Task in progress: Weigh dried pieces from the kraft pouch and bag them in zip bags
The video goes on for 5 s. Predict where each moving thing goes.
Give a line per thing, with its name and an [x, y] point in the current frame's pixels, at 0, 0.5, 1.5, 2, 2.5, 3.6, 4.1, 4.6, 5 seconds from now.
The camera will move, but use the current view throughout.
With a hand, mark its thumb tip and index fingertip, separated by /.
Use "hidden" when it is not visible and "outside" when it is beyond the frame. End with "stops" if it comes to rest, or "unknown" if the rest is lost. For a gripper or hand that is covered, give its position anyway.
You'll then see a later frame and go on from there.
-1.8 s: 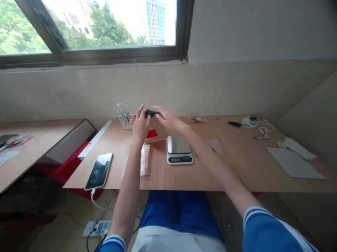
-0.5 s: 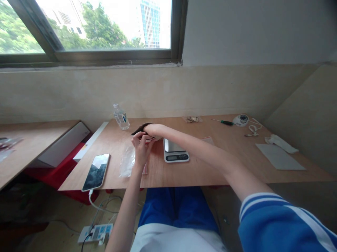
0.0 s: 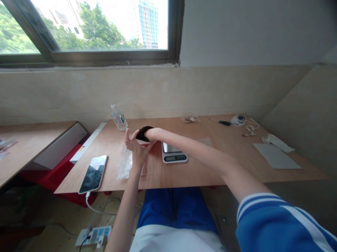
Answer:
kraft paper pouch with red label: [144, 137] [142, 137] [148, 133] [151, 138] stops
left hand: [154, 141]/[138, 130] [152, 141]/[135, 129] [142, 132]/[138, 128] [143, 137]/[144, 135] [144, 142]/[144, 139] [141, 137]/[141, 135] [140, 136]/[141, 134] [142, 137]/[142, 135] [143, 143]/[144, 140]

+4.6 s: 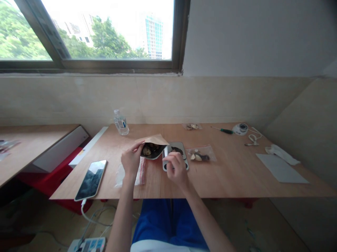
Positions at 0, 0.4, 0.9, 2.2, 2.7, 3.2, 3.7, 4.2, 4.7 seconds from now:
kraft paper pouch with red label: [152, 146] [152, 146] [152, 144] [151, 144] [151, 144] [151, 145] [152, 143] [150, 141] [147, 134]
long dark dried strip: hidden hidden hidden hidden hidden hidden hidden [172, 149] [166, 154]
left hand: [143, 144]/[143, 141] [144, 150]/[144, 146] [144, 151]/[144, 147] [144, 148]/[144, 144] [143, 149]/[143, 146] [143, 150]/[143, 146] [144, 145]/[144, 142] [141, 136]/[142, 134] [135, 120]/[134, 119]
right hand: [168, 160]/[161, 160] [151, 159]/[148, 153] [144, 159]/[143, 156] [153, 162]/[148, 161] [144, 154]/[143, 148] [144, 154]/[142, 148] [147, 153]/[146, 151] [174, 150]/[173, 148] [166, 154]/[167, 153]

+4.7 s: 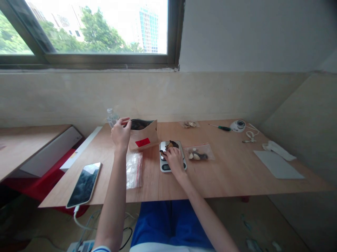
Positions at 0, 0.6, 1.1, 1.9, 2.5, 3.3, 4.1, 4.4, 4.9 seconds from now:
clear zip bag: hidden hidden hidden [131, 169] [154, 149] [149, 162] [153, 160] stops
pale round dried slice: [174, 151] [174, 151] [174, 151] [174, 151] [174, 151] [174, 150] [160, 149] [159, 160] [154, 168]
left hand: [129, 120]/[128, 119] [121, 127]/[112, 119] [128, 136]/[115, 128] [133, 167]/[133, 170] [159, 156]/[159, 159] [145, 162]/[146, 169] [152, 159]/[153, 163] [148, 159]/[151, 151] [145, 160]/[146, 153]
right hand: [163, 154]/[164, 153] [174, 153]/[172, 147] [199, 162]/[195, 160] [201, 163]/[198, 162] [161, 159]/[159, 155] [176, 156]/[173, 152] [166, 150]/[165, 148] [156, 162]/[161, 155] [166, 155]/[165, 150]

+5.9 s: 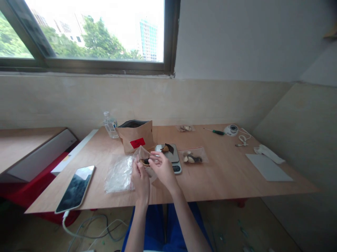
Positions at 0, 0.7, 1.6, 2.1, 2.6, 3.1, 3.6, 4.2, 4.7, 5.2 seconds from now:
clear zip bag: [145, 162] [148, 165] [150, 163] [151, 165] [154, 161] [165, 164] [167, 169] [169, 170] stops
dark curved dried piece: [170, 148] [168, 149] [156, 156] hidden hidden hidden hidden hidden hidden hidden
tan dried piece: [165, 149] [166, 150] [155, 157] hidden hidden hidden hidden hidden hidden hidden
pale round dried slice: [150, 173] [151, 174] [153, 176] [154, 176] [165, 174] [175, 172] [179, 176] [181, 174] [182, 173] [182, 172]
left hand: [139, 162]/[142, 158] [139, 162]/[142, 157] [144, 163]/[146, 157] [142, 163]/[145, 158] [144, 163]/[150, 160] [152, 158]/[150, 153] [152, 160]/[154, 161] [152, 161]/[153, 162] stops
right hand: [151, 159]/[151, 154] [165, 150]/[167, 145] [149, 156]/[152, 148] [156, 154]/[150, 149] [162, 167]/[163, 155] [179, 160]/[175, 160] [184, 159]/[180, 158] [186, 160]/[182, 159] [189, 161]/[186, 161] [191, 161]/[186, 162]

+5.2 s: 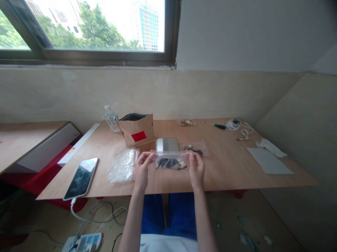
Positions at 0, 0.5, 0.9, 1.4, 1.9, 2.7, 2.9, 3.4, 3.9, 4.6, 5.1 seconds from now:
clear zip bag: [171, 162] [172, 162] [169, 162] [170, 164] [170, 162] [167, 164] [169, 164] [167, 166] stops
left hand: [154, 155]/[155, 155] [154, 154]/[154, 156] [151, 153]/[152, 155] [154, 155]/[155, 156] [157, 155]/[158, 155] [156, 156]/[156, 156] [159, 158]/[161, 159] [158, 159]/[159, 159] [162, 162]/[162, 163] [162, 162]/[163, 162] [165, 161]/[165, 162]
right hand: [191, 154]/[186, 155] [192, 153]/[187, 153] [185, 155]/[183, 154] [183, 156]/[183, 156] [185, 155]/[185, 155] [180, 156]/[180, 156] [180, 157]/[180, 157] [175, 158]/[175, 158] [171, 163]/[170, 162] [169, 162]/[168, 162] [166, 162]/[166, 162]

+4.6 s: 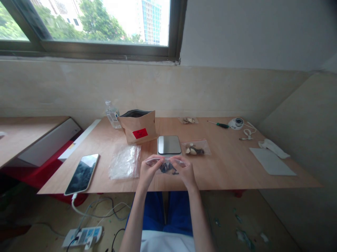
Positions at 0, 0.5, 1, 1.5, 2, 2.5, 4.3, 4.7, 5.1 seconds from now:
kraft paper pouch with red label: [138, 127] [138, 127] [138, 127] [138, 127] [139, 125] [140, 139] [143, 145] [143, 141] [143, 138]
clear zip bag: [167, 165] [167, 164] [168, 164] [191, 156] [195, 154] [195, 144] stops
brown dried chunk: hidden hidden hidden hidden hidden hidden hidden [144, 150] [170, 130]
left hand: [163, 160]/[164, 160] [166, 160]/[166, 160] [164, 157]/[167, 160] [145, 142]/[150, 140] [140, 120]/[140, 112] [146, 149]/[149, 144] [146, 161]/[140, 160] [145, 154]/[134, 155] [146, 146]/[137, 143]
right hand: [171, 161]/[170, 160] [168, 160]/[167, 160] [173, 157]/[169, 159] [197, 146]/[193, 147] [191, 158]/[195, 150] [186, 143]/[181, 141] [144, 159]/[140, 159] [137, 155]/[140, 147] [175, 129]/[167, 126]

